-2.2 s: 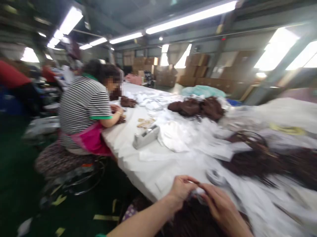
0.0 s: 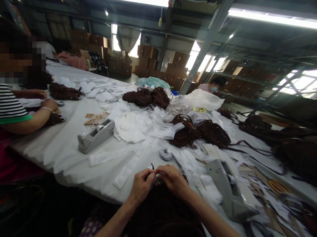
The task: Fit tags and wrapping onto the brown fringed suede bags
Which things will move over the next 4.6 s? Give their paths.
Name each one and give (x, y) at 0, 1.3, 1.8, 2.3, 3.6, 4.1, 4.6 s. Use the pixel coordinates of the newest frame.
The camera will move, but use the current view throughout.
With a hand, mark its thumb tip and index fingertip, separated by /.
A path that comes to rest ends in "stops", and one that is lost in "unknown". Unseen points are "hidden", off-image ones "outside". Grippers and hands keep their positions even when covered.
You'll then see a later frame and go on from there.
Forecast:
brown fringed suede bag: (161, 212) (167, 215) (170, 215) (173, 212) (173, 219) (171, 218) (167, 218)
small translucent strap wrapping: (156, 176) (164, 173) (164, 171) (163, 171) (160, 177) (159, 175) (159, 174)
left hand: (155, 172)/(158, 175) (163, 175)/(158, 169) (161, 174)/(160, 170) (161, 176)/(161, 178) (158, 180)/(156, 181) (158, 178)/(156, 179) (159, 176)/(158, 177)
right hand: (160, 175)/(156, 174) (162, 175)/(159, 172) (163, 174)/(161, 174) (162, 175)/(159, 173) (262, 215)/(258, 216) (258, 225)/(254, 230) (174, 195)/(171, 196)

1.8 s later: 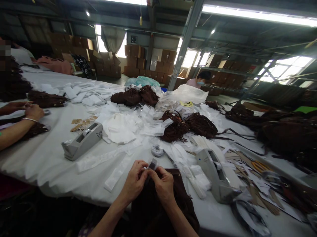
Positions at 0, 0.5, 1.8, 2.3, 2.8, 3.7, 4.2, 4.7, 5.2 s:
brown fringed suede bag: (158, 205) (161, 203) (163, 209) (161, 208) (156, 209) (154, 205) (157, 204) (161, 201) (165, 204)
small translucent strap wrapping: (152, 165) (151, 166) (148, 171) (148, 170) (148, 168) (147, 166) (147, 167) (145, 166) (142, 167)
left hand: (148, 169)/(148, 165) (149, 171)/(150, 172) (147, 175)/(147, 176) (147, 173)/(146, 174) (147, 170)/(148, 172) (146, 168)/(147, 172) (145, 167)/(146, 172) (144, 166)/(145, 171) (142, 168)/(146, 169)
right hand: (150, 168)/(149, 169) (150, 169)/(148, 168) (242, 192)/(241, 194) (240, 202)/(238, 206) (160, 186)/(158, 187) (146, 168)/(149, 175) (148, 171)/(148, 173) (147, 169)/(145, 172) (147, 170)/(144, 172)

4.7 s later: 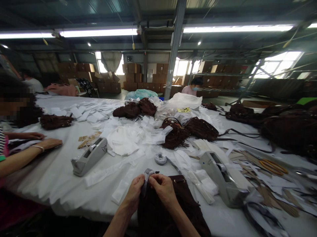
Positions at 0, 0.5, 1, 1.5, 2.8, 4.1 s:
brown fringed suede bag: (166, 207) (171, 210) (171, 211) (173, 212) (158, 202) (158, 197)
small translucent strap wrapping: (148, 175) (147, 176) (146, 176) (153, 170) (149, 157) (142, 158)
left hand: (146, 174)/(149, 180) (145, 175)/(150, 177) (144, 175)/(147, 178) (149, 172)/(149, 180) (150, 159)/(150, 157) (157, 166)/(162, 175)
right hand: (150, 177)/(149, 180) (150, 177)/(148, 181) (154, 175)/(151, 184) (151, 180)/(152, 170) (156, 166)/(157, 165) (160, 174)/(155, 172)

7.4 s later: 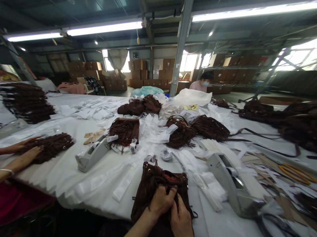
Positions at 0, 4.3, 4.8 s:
right hand: (173, 198)/(171, 190) (204, 158)/(200, 158) (198, 147)/(199, 149)

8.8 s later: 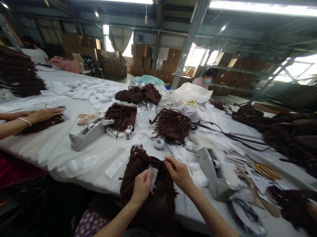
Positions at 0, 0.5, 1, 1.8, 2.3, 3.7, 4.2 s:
white tissue wrapping sheet: (153, 177) (151, 176) (150, 177) (148, 177) (151, 178) (149, 183) (147, 183)
left hand: (153, 170)/(154, 176) (152, 169)/(153, 177) (150, 169)/(151, 177) (146, 175)/(148, 171) (149, 184)/(154, 176) (149, 182)/(147, 185) (149, 183)/(147, 184)
right hand: (166, 160)/(165, 157) (186, 157)/(186, 157) (150, 170)/(154, 178) (149, 169)/(150, 177) (153, 168)/(155, 176) (229, 175)/(223, 179) (225, 179)/(227, 183)

